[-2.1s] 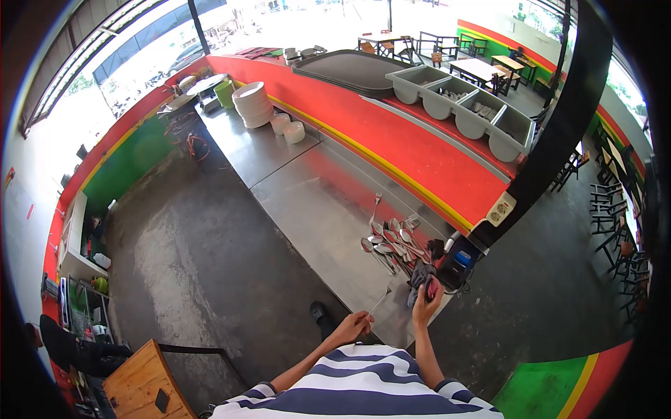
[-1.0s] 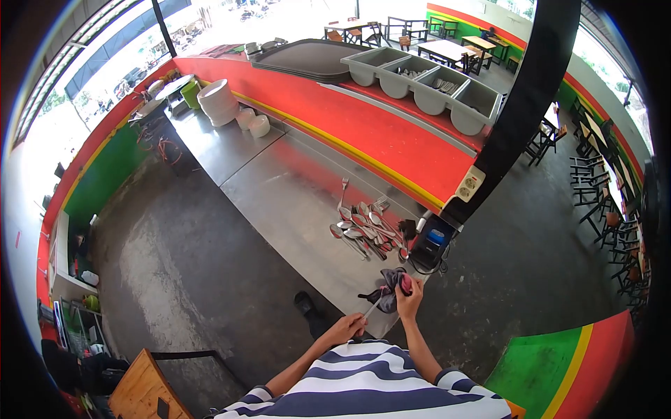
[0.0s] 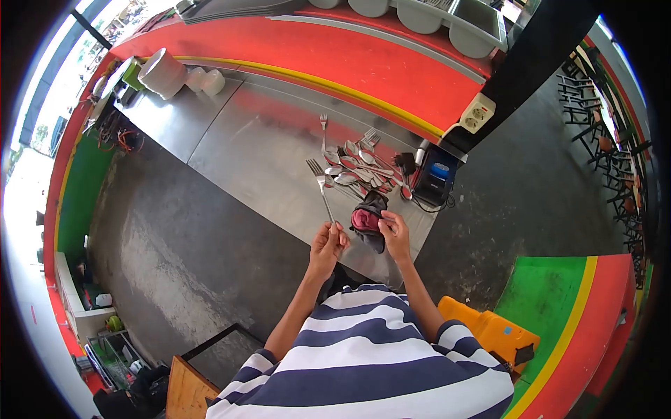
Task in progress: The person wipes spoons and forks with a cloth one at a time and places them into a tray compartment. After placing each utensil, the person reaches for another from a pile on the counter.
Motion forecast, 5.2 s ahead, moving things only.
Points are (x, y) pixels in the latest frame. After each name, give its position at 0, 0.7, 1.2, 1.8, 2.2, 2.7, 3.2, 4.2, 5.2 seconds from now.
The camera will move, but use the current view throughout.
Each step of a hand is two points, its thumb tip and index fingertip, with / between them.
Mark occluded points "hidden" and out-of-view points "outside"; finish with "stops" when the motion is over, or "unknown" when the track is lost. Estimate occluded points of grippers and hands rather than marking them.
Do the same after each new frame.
pink and grey cloth: (368, 220) (358, 209) (358, 209) (358, 209) (358, 209) (358, 209) (357, 203) (353, 218) (351, 218)
metal fork: (323, 192) (322, 125) (360, 114) outside outside hidden hidden hidden hidden
left hand: (333, 226)/(341, 229) (315, 158)/(324, 165) (336, 145)/(338, 152) outside/(405, 2) outside/(429, 1) outside (335, 168)/(337, 166) (318, 177)/(314, 182) (312, 155)/(310, 156)
right hand: (380, 222)/(384, 212) (348, 166)/(347, 161) (345, 139)/(344, 140) outside outside outside (357, 207)/(364, 198) (345, 231)/(357, 215) (352, 225)/(366, 221)

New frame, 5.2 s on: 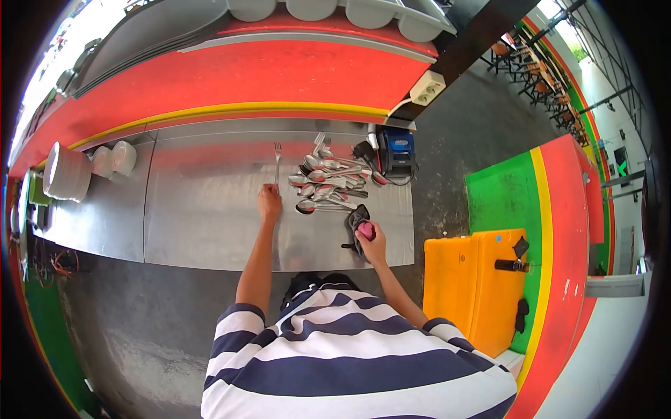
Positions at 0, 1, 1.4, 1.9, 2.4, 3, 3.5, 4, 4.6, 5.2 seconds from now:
pink and grey cloth: (361, 227) (317, 320) (332, 318) (335, 290) (291, 294) (284, 269) (329, 251) (346, 251) (365, 244) (345, 229)
metal fork: (277, 166) (327, 299) (312, 307) (292, 317) (275, 295) (276, 285) (278, 277) (331, 256) (368, 274) (317, 230)
left hand: (275, 186)/(273, 188) (308, 324)/(310, 315) (315, 339)/(316, 337) (272, 327)/(273, 329) (276, 294)/(276, 304) (253, 289)/(252, 294) (264, 290)/(263, 299) (336, 264)/(337, 273) (366, 278)/(366, 287) (321, 254)/(328, 264)
right hand: (357, 232)/(366, 222) (315, 311)/(318, 301) (336, 306)/(338, 300) (351, 280)/(344, 275) (288, 288)/(288, 282) (280, 257)/(285, 256) (342, 241)/(344, 237) (343, 251)/(337, 245) (364, 237)/(365, 232) (353, 226)/(352, 208)

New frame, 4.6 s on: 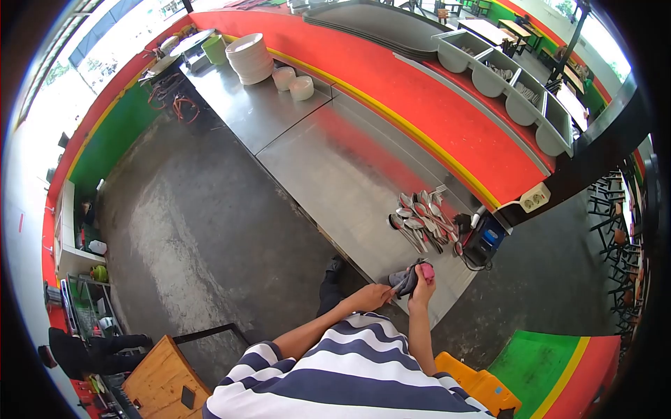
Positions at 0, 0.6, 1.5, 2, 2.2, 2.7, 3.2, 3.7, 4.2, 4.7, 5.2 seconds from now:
pink and grey cloth: (412, 277) (409, 253) (413, 248) (413, 248) (413, 248) (413, 248) (406, 254) (411, 258) (409, 258) (411, 261) (394, 208)
metal fork: (398, 286) (395, 225) (513, 107) (538, 72) (530, 76) (527, 80) hidden hidden hidden hidden hidden
metal spoon: hidden hidden hidden hidden hidden hidden (404, 222) (404, 222) (399, 222) (388, 199) (395, 188)
left hand: (394, 291)/(386, 300) (383, 244)/(380, 256) (496, 133)/(491, 134) (529, 88)/(524, 87) (525, 90)/(518, 87) (525, 82)/(520, 82) (390, 222)/(382, 221) (395, 206)/(387, 209) (392, 208)/(385, 211) (380, 186)/(377, 188) (397, 191)/(395, 192)
right hand: (417, 265)/(421, 264) (418, 248)/(426, 240) (503, 119)/(504, 116) (528, 81)/(529, 84) (524, 85)/(527, 87) (531, 89)/(533, 88) (392, 265)/(406, 258) (397, 267)/(411, 263) (397, 267)/(411, 263) (406, 270)/(414, 268) (392, 204)/(397, 201)

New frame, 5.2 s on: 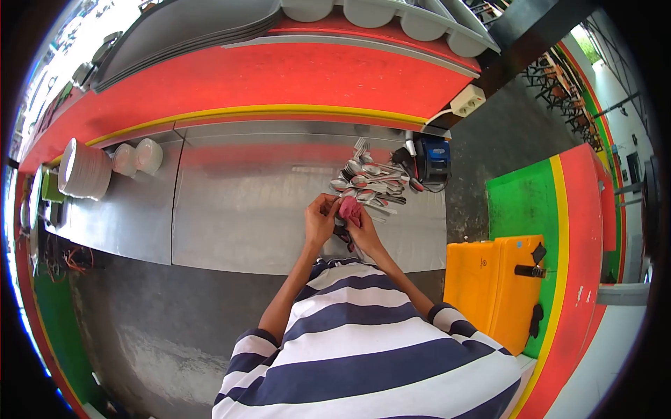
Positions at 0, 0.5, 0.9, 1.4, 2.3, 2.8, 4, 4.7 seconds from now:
pink and grey cloth: (348, 217) (344, 228) (352, 229) (356, 204) (352, 227) (366, 218) (369, 228) (379, 200)
metal spoon: (339, 203) (315, 191) (315, 187) (325, 194) (343, 207) (345, 239) (361, 247) (362, 223)
left hand: (339, 200)/(338, 202) (319, 181)/(318, 186) (327, 194)/(331, 198) (341, 214)/(337, 219) (335, 228)/(331, 232) (342, 247)/(337, 250) (354, 258)/(351, 262) (355, 238)/(352, 236)
right hand: (345, 215)/(344, 206) (347, 229)/(343, 218) (354, 233)/(351, 220) (347, 197)/(349, 194) (346, 222)/(346, 216) (357, 214)/(358, 210) (372, 223)/(371, 217) (381, 193)/(387, 188)

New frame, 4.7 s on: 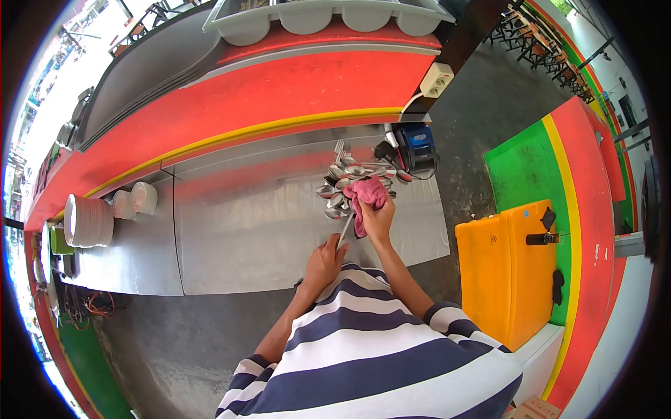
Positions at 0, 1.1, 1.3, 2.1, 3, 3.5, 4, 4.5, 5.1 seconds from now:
pink and grey cloth: (367, 199) (351, 213) (364, 207) (348, 222) stops
metal spoon: (345, 228) (346, 213) (349, 223) (365, 172) outside outside outside outside hidden
left hand: (342, 244)/(339, 242) (338, 241)/(337, 253) (338, 250)/(335, 261) (353, 207)/(360, 222) outside outside outside outside (333, 167)/(330, 157)
right hand: (360, 194)/(366, 188) (355, 205)/(352, 203) (369, 201)/(367, 197) (362, 190)/(349, 188) outside outside (400, 3)/(402, 2) outside (378, 127)/(391, 114)

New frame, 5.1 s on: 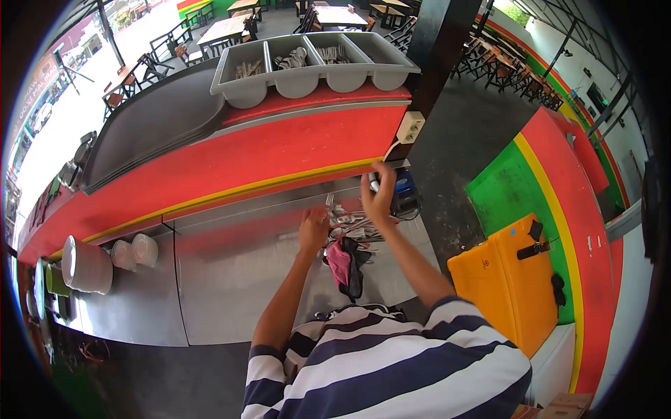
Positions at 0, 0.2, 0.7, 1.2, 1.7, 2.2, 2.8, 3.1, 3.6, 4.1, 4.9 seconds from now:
pink and grey cloth: (345, 265) (347, 266) (355, 284) (365, 289) (340, 303) (342, 298) (351, 295) (352, 258) (364, 256) (344, 270) (368, 242)
metal spoon: hidden hidden (346, 265) (333, 276) (321, 293) (322, 283) (308, 270) (341, 254) (348, 263) (342, 252) (337, 265)
left hand: (327, 217)/(324, 208) (318, 260)/(312, 255) (326, 264)/(324, 266) (316, 275)/(315, 277) (319, 291)/(318, 293) (327, 285)/(329, 290) (303, 262)/(313, 267) (342, 262)/(341, 266) (341, 274)/(344, 277) (333, 277)/(335, 279) (327, 285)/(330, 289)
right hand: (364, 176)/(375, 164) (343, 295)/(340, 278) (349, 301)/(358, 282) (369, 288)/(370, 280) (332, 302)/(331, 297) (336, 300)/(334, 294) (349, 289)/(346, 285) (344, 257)/(348, 252) (358, 245)/(362, 242) (340, 270)/(341, 259) (364, 242)/(369, 234)

